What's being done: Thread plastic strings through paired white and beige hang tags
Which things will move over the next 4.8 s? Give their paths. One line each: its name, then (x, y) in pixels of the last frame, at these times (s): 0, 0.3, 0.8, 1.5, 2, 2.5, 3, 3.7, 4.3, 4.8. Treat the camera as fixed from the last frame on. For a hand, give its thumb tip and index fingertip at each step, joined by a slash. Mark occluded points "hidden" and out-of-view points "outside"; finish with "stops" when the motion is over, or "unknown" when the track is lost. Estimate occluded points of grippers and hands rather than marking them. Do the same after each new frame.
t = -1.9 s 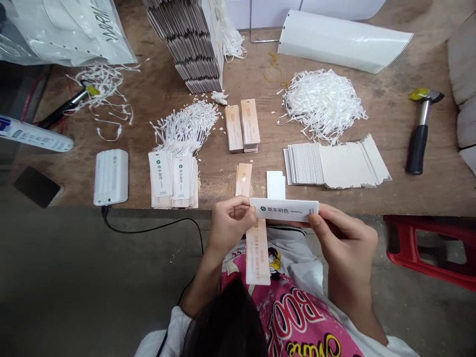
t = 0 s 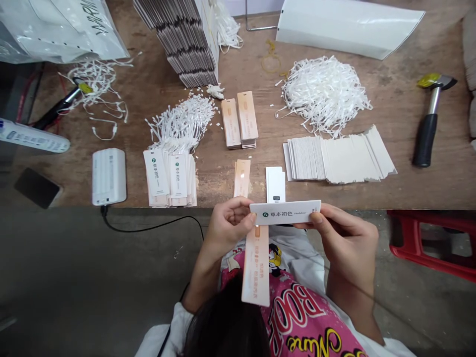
white hang tag with green logo: (286, 213) (281, 217) (289, 216) (291, 216) (291, 227) (300, 224) (323, 220) (311, 220) (302, 190) (280, 198)
beige hang tag: (257, 265) (252, 256) (259, 263) (256, 269) (261, 284) (256, 274) (203, 145) (197, 101) (273, 207) (267, 211)
left hand: (259, 214)/(256, 212) (257, 213)/(256, 211) (260, 214)/(255, 212) (260, 220)/(257, 219) (266, 241)/(267, 235) (257, 234)/(263, 234) (186, 123)/(185, 119) (182, 66)/(174, 53) (267, 170)/(268, 177) (253, 185)/(247, 179)
right hand: (308, 214)/(307, 208) (304, 229)/(301, 217) (310, 221)/(309, 215) (312, 213)/(310, 207) (309, 218)/(309, 211) (323, 217)/(323, 210) (342, 215)/(342, 211) (335, 216)/(331, 212) (322, 200)/(318, 198) (294, 208)/(301, 201)

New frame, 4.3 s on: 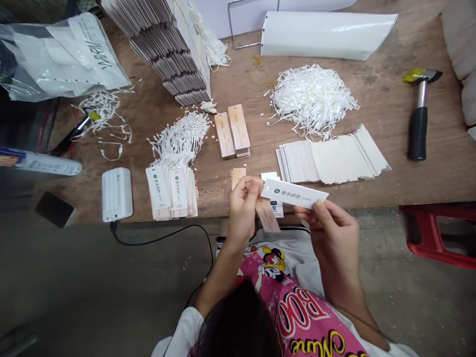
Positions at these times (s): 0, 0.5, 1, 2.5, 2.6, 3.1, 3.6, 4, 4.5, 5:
white hang tag with green logo: (295, 194) (273, 203) (235, 196) (232, 195) (237, 190) (247, 208) (251, 212) (250, 207) (248, 211) (252, 215)
beige hang tag: (266, 213) (261, 217) (236, 211) hidden hidden hidden hidden hidden hidden hidden
white hang tag with green logo: hidden hidden (276, 203) (273, 194) stops
white plastic string: hidden hidden hidden (284, 122) (270, 142) (282, 179) (295, 193) (255, 208) (256, 202) (259, 203)
left hand: (258, 178)/(261, 184) (245, 194)/(240, 187) (219, 187)/(218, 183) (242, 192)/(241, 172) (259, 194)/(257, 174) (265, 210)/(270, 219) (265, 213)/(267, 215) (252, 211)/(249, 202) (253, 215)/(251, 205) (257, 217)/(261, 205)
right hand: (314, 202)/(310, 201) (288, 212)/(296, 205) (283, 215)/(296, 217) (282, 121)/(284, 120) (268, 154)/(270, 155) (283, 164)/(288, 165) (310, 155)/(313, 162) (259, 210)/(255, 217) (258, 210)/(256, 215) (262, 206)/(256, 205)

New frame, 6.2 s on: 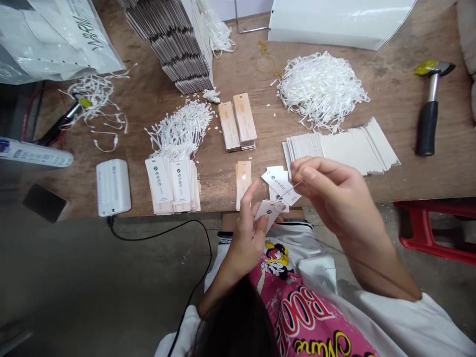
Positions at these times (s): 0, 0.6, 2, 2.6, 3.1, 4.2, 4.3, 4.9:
white hang tag with green logo: (269, 213) (271, 224) (275, 226) (272, 218) (266, 215) (271, 218) stops
white plastic string: (291, 188) (285, 190) (303, 197) (311, 190) (284, 217) (297, 201) (297, 201) (286, 207)
left hand: (270, 214)/(258, 182) (274, 219)/(273, 206) (285, 228)/(284, 222) (282, 217)/(280, 217) (276, 212)/(275, 211) (285, 218)/(284, 212) (284, 217)/(283, 210) (279, 213)/(278, 210)
right hand: (295, 171)/(295, 181) (299, 180)/(298, 183) (316, 173)/(315, 171) (328, 185)/(330, 178) (285, 234)/(286, 222) (284, 212)/(285, 211) stops

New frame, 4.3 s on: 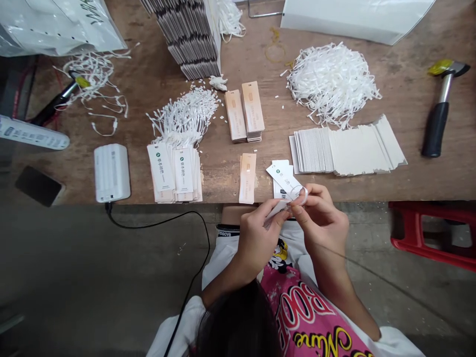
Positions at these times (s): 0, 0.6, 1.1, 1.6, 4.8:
white hang tag with green logo: (277, 210) (276, 207) (278, 211) (278, 210) (164, 168)
white plastic string: (304, 194) (292, 201) (291, 203) (285, 200) hidden
left hand: (290, 210)/(289, 203) (284, 206)/(283, 203) (287, 212)/(285, 208) (290, 212)/(285, 209) (175, 181)/(140, 159)

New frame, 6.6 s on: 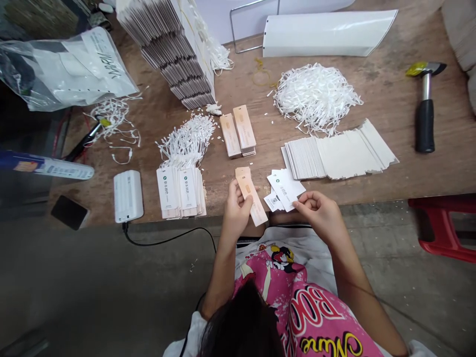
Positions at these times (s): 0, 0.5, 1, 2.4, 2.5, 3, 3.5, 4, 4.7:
white hang tag with green logo: (284, 189) (284, 194) (257, 208) (240, 175) (254, 170) (265, 191) (215, 210) (214, 209) (212, 204)
beige hang tag: (253, 199) (256, 200) (249, 183) (232, 160) (250, 152) (263, 172) hidden hidden hidden
white plastic string: hidden hidden hidden (336, 93) (297, 119) (301, 131) (319, 237) (321, 201) (288, 191)
left hand: (252, 195)/(245, 181) (256, 195)/(249, 181) (258, 192)/(254, 191) (259, 175)/(262, 158) (278, 172)/(283, 161) (289, 196)/(288, 198) (245, 195)/(249, 196) (242, 193)/(244, 195) (239, 195)/(239, 194)
right hand: (293, 201)/(300, 203) (290, 202)/(297, 210) (307, 167)/(304, 172) unknown

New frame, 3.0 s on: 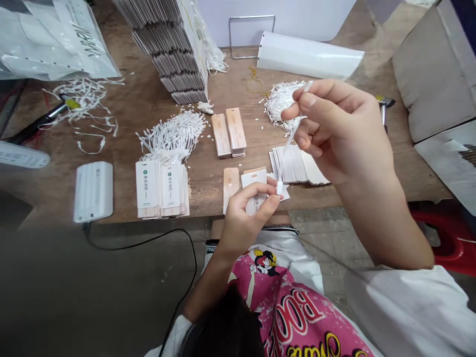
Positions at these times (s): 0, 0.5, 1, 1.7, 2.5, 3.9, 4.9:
white hang tag with green logo: (255, 189) (203, 207) (202, 206) (200, 201) (195, 199) (236, 198) (253, 205)
white plastic string: (293, 134) (306, 231) (307, 199) (276, 191) (241, 198) (326, 237) (259, 207)
left hand: (278, 194)/(277, 197) (236, 193)/(240, 193) (232, 191)/(235, 192) (228, 193)/(229, 192) (225, 193)/(223, 195) (257, 200)/(256, 202) (253, 213)/(259, 199)
right hand: (297, 88)/(289, 100) (370, 261)/(371, 295) (359, 203)/(359, 205) (319, 180)/(319, 181) (252, 202)/(246, 203) (387, 243)/(359, 255) (261, 209)/(263, 216)

